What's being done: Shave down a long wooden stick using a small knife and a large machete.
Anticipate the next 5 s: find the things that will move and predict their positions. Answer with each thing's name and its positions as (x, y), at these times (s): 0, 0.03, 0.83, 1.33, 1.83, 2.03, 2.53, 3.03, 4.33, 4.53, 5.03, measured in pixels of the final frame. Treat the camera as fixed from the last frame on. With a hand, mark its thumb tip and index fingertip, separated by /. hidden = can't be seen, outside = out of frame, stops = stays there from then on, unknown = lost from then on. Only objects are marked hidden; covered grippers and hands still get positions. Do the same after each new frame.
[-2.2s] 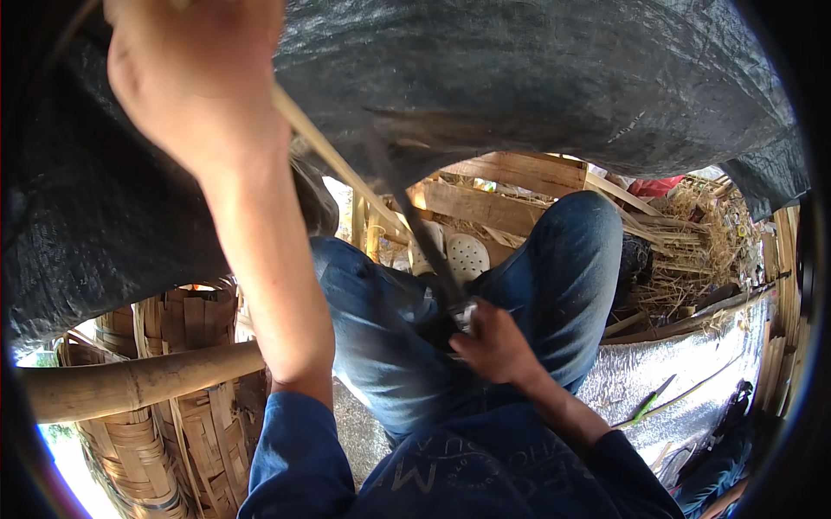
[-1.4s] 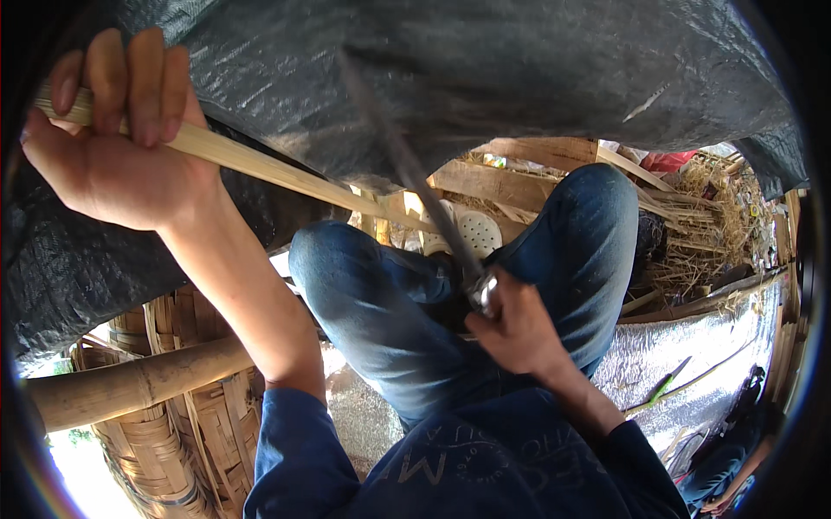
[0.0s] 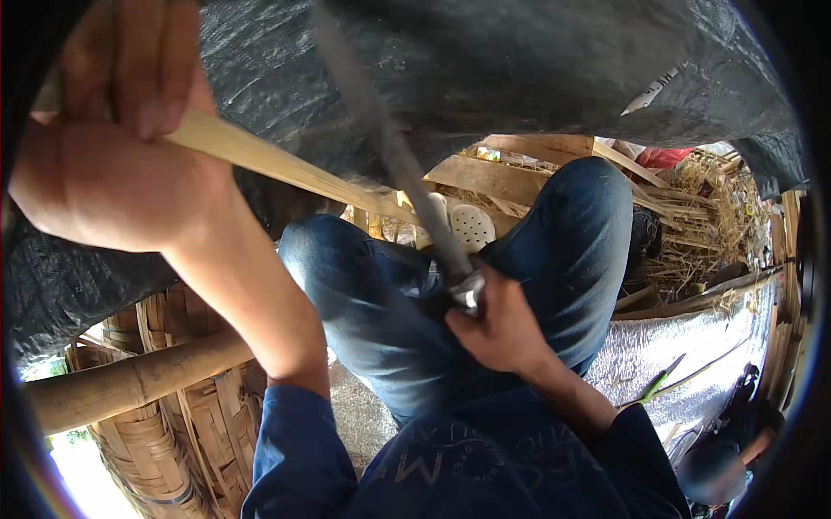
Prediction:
long pale bamboo stick: (260, 157) (269, 154) (220, 185) (333, 121) (356, 133) (365, 142) (356, 136) (357, 141) (332, 144) (317, 146) (327, 152)
large steel machete: (413, 182) (402, 213) (463, 186) (485, 211) (464, 202) (475, 188) (430, 209) (449, 155) (425, 162) (429, 193) (425, 181)
right hand: (460, 310)/(468, 285) (452, 316)/(459, 293) (524, 312)/(545, 307) (526, 332)/(547, 334) (492, 328)/(507, 312) (495, 326)/(507, 315) (462, 332)/(470, 327) (465, 312)/(473, 307) (452, 301)/(461, 297) (455, 304)/(463, 302) (447, 297)/(453, 291)

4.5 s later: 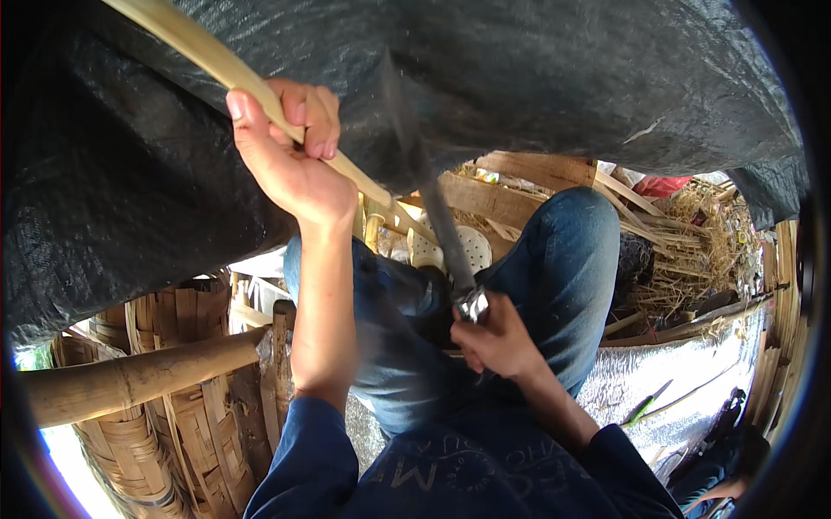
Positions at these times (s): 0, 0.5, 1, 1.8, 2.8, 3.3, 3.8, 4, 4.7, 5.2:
long pale bamboo stick: (340, 162) (352, 171) (335, 163) (326, 125) (312, 128) (338, 159) (369, 187) (367, 171) (353, 172) (315, 122)
large steel machete: (438, 214) (435, 203) (449, 185) (501, 220) (441, 154) (444, 166) (449, 199) (436, 250) (425, 231) (428, 235)
left hand: (223, 106)/(304, 112) (233, 98)/(319, 112) (226, 104)/(302, 113) (251, 83)/(330, 105) (241, 88)/(328, 102) (238, 89)/(316, 106) (253, 80)/(332, 104) (253, 80)/(328, 103) (238, 84)/(322, 103) (245, 95)/(337, 102)
right hand: (456, 327)/(464, 325) (449, 320)/(456, 314) (490, 342)/(496, 335) (481, 376)/(486, 370) (450, 291)/(462, 292) (451, 314)/(460, 315) (449, 330)/(455, 332) (442, 329)/(449, 334) (439, 329)/(451, 327) (455, 332)/(453, 329)

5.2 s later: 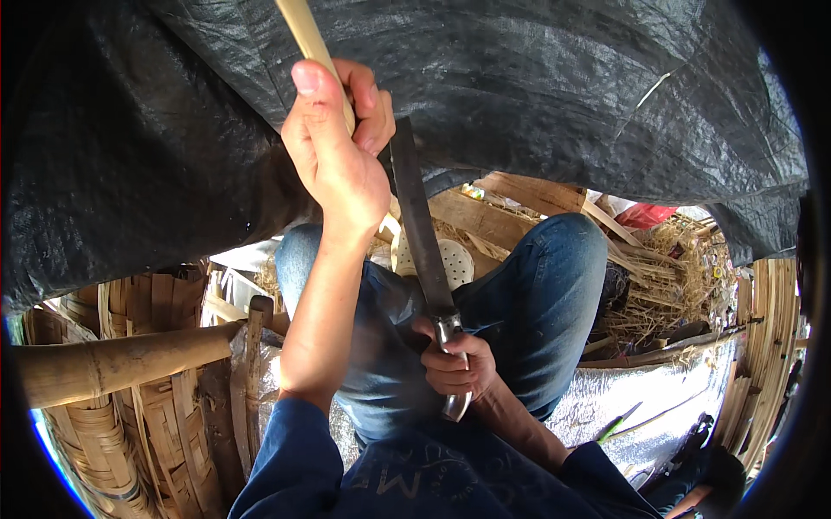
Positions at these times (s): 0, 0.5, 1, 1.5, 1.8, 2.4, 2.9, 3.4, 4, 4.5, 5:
long pale bamboo stick: (348, 119) (347, 123) (347, 118) (342, 116) (331, 77) (335, 75) (357, 68) (335, 78) (353, 77) (396, 124) (379, 134)
large steel machete: (423, 247) (437, 241) (414, 257) (416, 254) (411, 252) (416, 256) (423, 260) (415, 266) (429, 282) (456, 251) (522, 227)
left hand: (282, 75)/(370, 103) (282, 79)/(365, 104) (285, 73)/(361, 100) (279, 73)/(358, 107) (299, 71)/(368, 113) (297, 73)/(362, 104) (327, 69)/(384, 108) (304, 72)/(370, 105) (316, 59)/(365, 103) (349, 59)/(397, 110) (337, 53)/(386, 95)
right hand: (442, 344)/(440, 342) (439, 339)/(435, 312) (420, 348)/(421, 337) (413, 346)/(425, 341) (412, 355)/(420, 347) (409, 344)/(425, 338) (410, 335)/(433, 335) (413, 371)/(421, 362) (420, 361)/(427, 360) (471, 344)/(478, 337) (540, 356)/(562, 295)

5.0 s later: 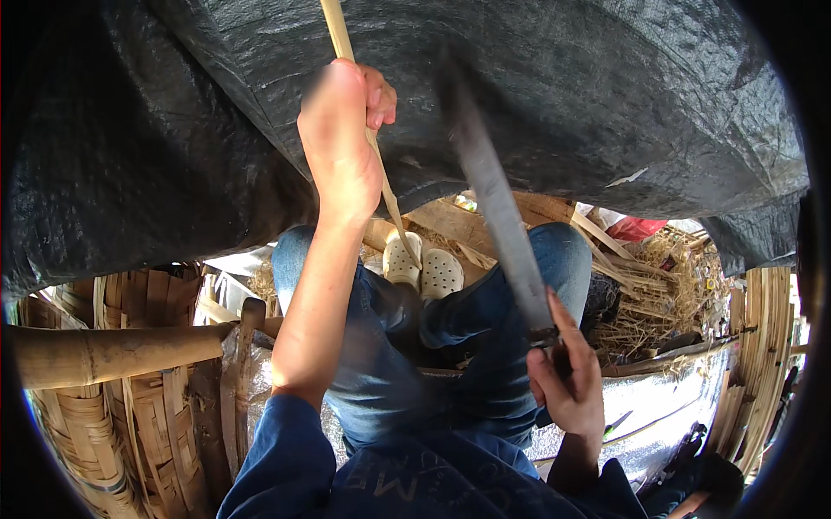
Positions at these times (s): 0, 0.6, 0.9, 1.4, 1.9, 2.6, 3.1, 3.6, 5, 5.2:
long pale bamboo stick: (373, 140) (363, 131) (367, 122) (364, 144) (404, 177) (371, 137) (382, 168) (360, 76) (332, 70) (389, 157)
large steel machete: (509, 234) (466, 235) (435, 275) (436, 273) (427, 306) (418, 289) (418, 295) (420, 288) (420, 295) (423, 262)
left hand: (338, 65)/(381, 105) (342, 64)/(376, 108) (344, 63)/(376, 110) (315, 66)/(365, 110) (334, 68)/(379, 120) (321, 75)/(371, 119) (305, 70)/(357, 115) (335, 73)/(384, 123) (311, 66)/(358, 117) (345, 69)/(399, 92)
right hand: (525, 358)/(547, 300) (470, 358)/(497, 287) (441, 376)/(466, 320) (453, 371)/(466, 320) (418, 341)/(420, 344) (403, 357)/(419, 362) (401, 360)/(421, 363) (406, 357)/(415, 354) (409, 360)/(416, 357) (412, 353)/(420, 343)

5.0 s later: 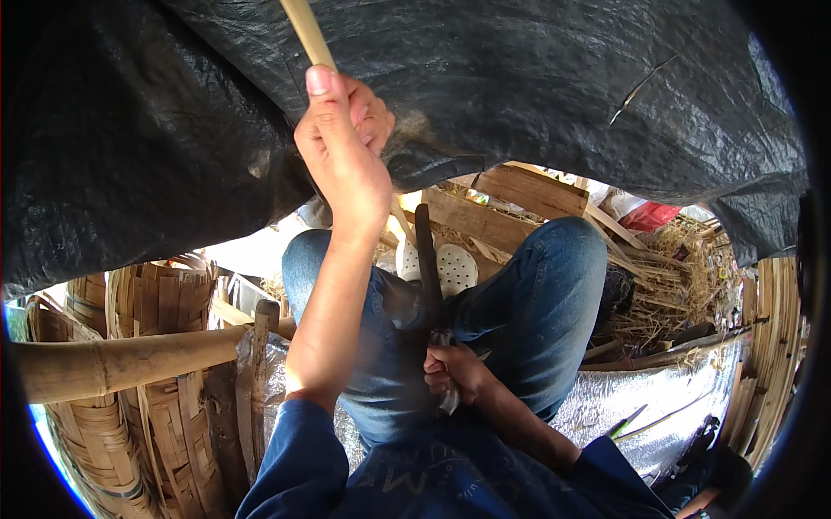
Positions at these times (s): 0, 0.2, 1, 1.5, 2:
long pale bamboo stick: (330, 70) (394, 159) (369, 162) (372, 162) (372, 131)
large steel machete: (432, 292) (434, 259) (469, 218) (477, 197) (443, 259)
left hand: (307, 68)/(360, 118) (343, 69)/(402, 89) (316, 67)/(348, 65) (325, 60)/(352, 65) (324, 62)/(356, 69)
right hand: (423, 358)/(430, 356) (426, 352)/(433, 342) (465, 347)/(490, 300) (472, 332)/(490, 301) (460, 330)/(476, 296)

